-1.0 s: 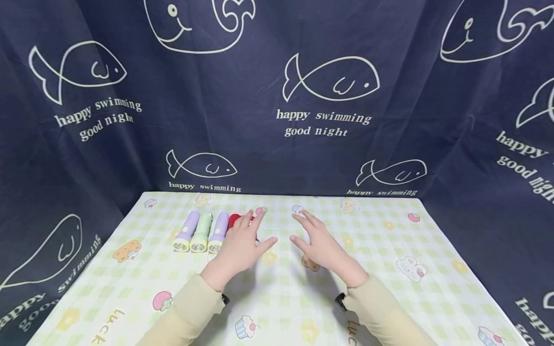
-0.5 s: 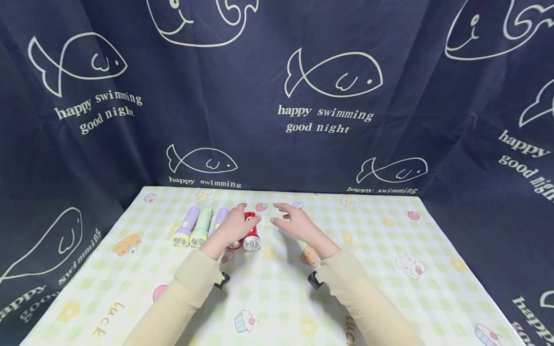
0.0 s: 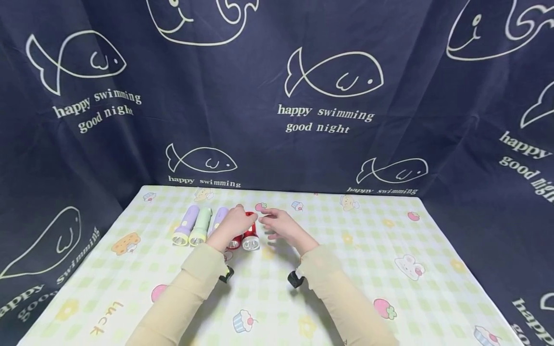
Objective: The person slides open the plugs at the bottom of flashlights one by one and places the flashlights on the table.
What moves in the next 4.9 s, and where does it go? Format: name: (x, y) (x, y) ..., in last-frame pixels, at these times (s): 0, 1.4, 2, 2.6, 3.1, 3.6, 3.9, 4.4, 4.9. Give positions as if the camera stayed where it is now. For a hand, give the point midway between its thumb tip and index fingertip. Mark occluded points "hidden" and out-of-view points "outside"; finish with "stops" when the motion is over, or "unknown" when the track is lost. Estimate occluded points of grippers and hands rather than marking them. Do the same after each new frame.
red flashlight with white emblem: (251, 233) (253, 234) (258, 230) (263, 222) (269, 222) (273, 223) (276, 228) (281, 230) (283, 232)
left hand: (254, 213) (260, 220) (259, 221) (265, 212) (270, 213) (273, 213) (276, 214) (280, 217) (283, 218)
right hand: (265, 216) (259, 227) (262, 222) (269, 215) (277, 216) (282, 217) (284, 221) (288, 224) (291, 221)

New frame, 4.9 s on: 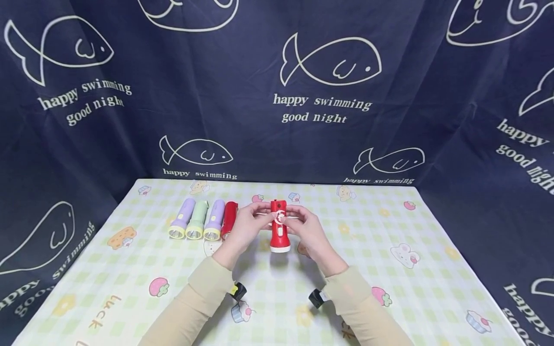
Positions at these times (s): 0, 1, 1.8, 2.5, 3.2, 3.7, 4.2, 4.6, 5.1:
red flashlight with white emblem: (280, 226) (284, 230) (286, 229) (289, 229) stops
left hand: (280, 211) (285, 217) (288, 213) (290, 211) (290, 215) stops

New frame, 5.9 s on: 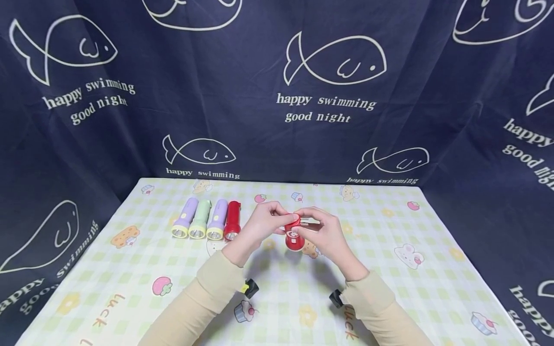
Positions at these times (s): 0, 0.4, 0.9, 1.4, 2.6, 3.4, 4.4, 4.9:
red flashlight with white emblem: (294, 233) (297, 231) (301, 227) (303, 229) (311, 224) (319, 218) (336, 209) (340, 210)
left hand: (298, 218) (299, 215) (303, 215) (305, 216) (313, 208) (321, 203) (334, 220) (341, 221)
right hand: (299, 223) (302, 218) (308, 211) (312, 209) (319, 215) (327, 215) (345, 208) (348, 208)

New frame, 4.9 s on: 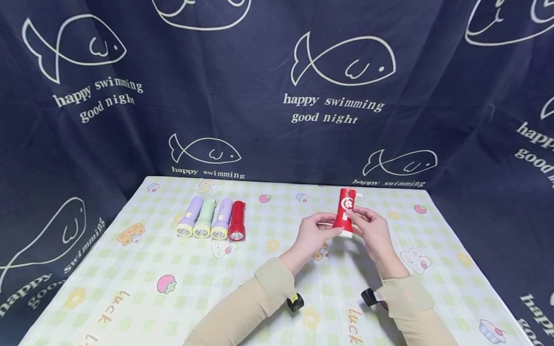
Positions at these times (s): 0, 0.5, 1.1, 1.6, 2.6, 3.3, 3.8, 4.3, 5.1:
red flashlight with white emblem: (345, 212) (350, 215) (359, 219) (357, 226) (357, 232) stops
left hand: (346, 224) (353, 225) (363, 226) (364, 233) (362, 238) (350, 228) (331, 210) (305, 203) (260, 203)
right hand: (354, 210) (358, 213) (368, 217) (366, 224) (366, 230) (367, 224) (348, 211) (316, 203) (277, 206)

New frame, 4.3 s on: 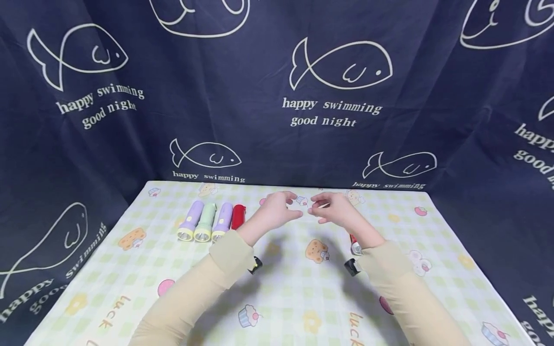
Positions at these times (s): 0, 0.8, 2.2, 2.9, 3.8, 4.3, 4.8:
plain red flashlight: (238, 218) (238, 218) (240, 224) (242, 224) (250, 218) (254, 217) (256, 216)
left hand: (305, 206) (260, 207) (244, 217) (246, 219) (250, 207) (254, 206) (257, 206)
right hand: (315, 206) (277, 209) (247, 224) (247, 224) (256, 217) (260, 216) (263, 215)

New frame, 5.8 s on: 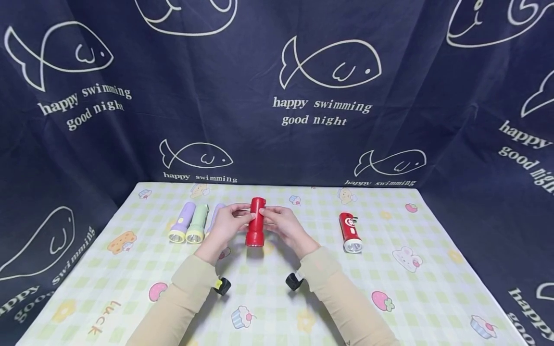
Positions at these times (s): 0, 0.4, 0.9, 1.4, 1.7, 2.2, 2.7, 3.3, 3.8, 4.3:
plain red flashlight: (256, 222) (260, 226) (263, 226) (264, 228) (265, 228) (267, 228) (270, 228) (273, 228) stops
left hand: (258, 211) (262, 214) (264, 212) (266, 205) (268, 206) (270, 210) (274, 212) stops
right hand: (265, 211) (267, 212) (271, 210) (272, 212) (271, 213) (274, 213) (277, 214) (278, 218) stops

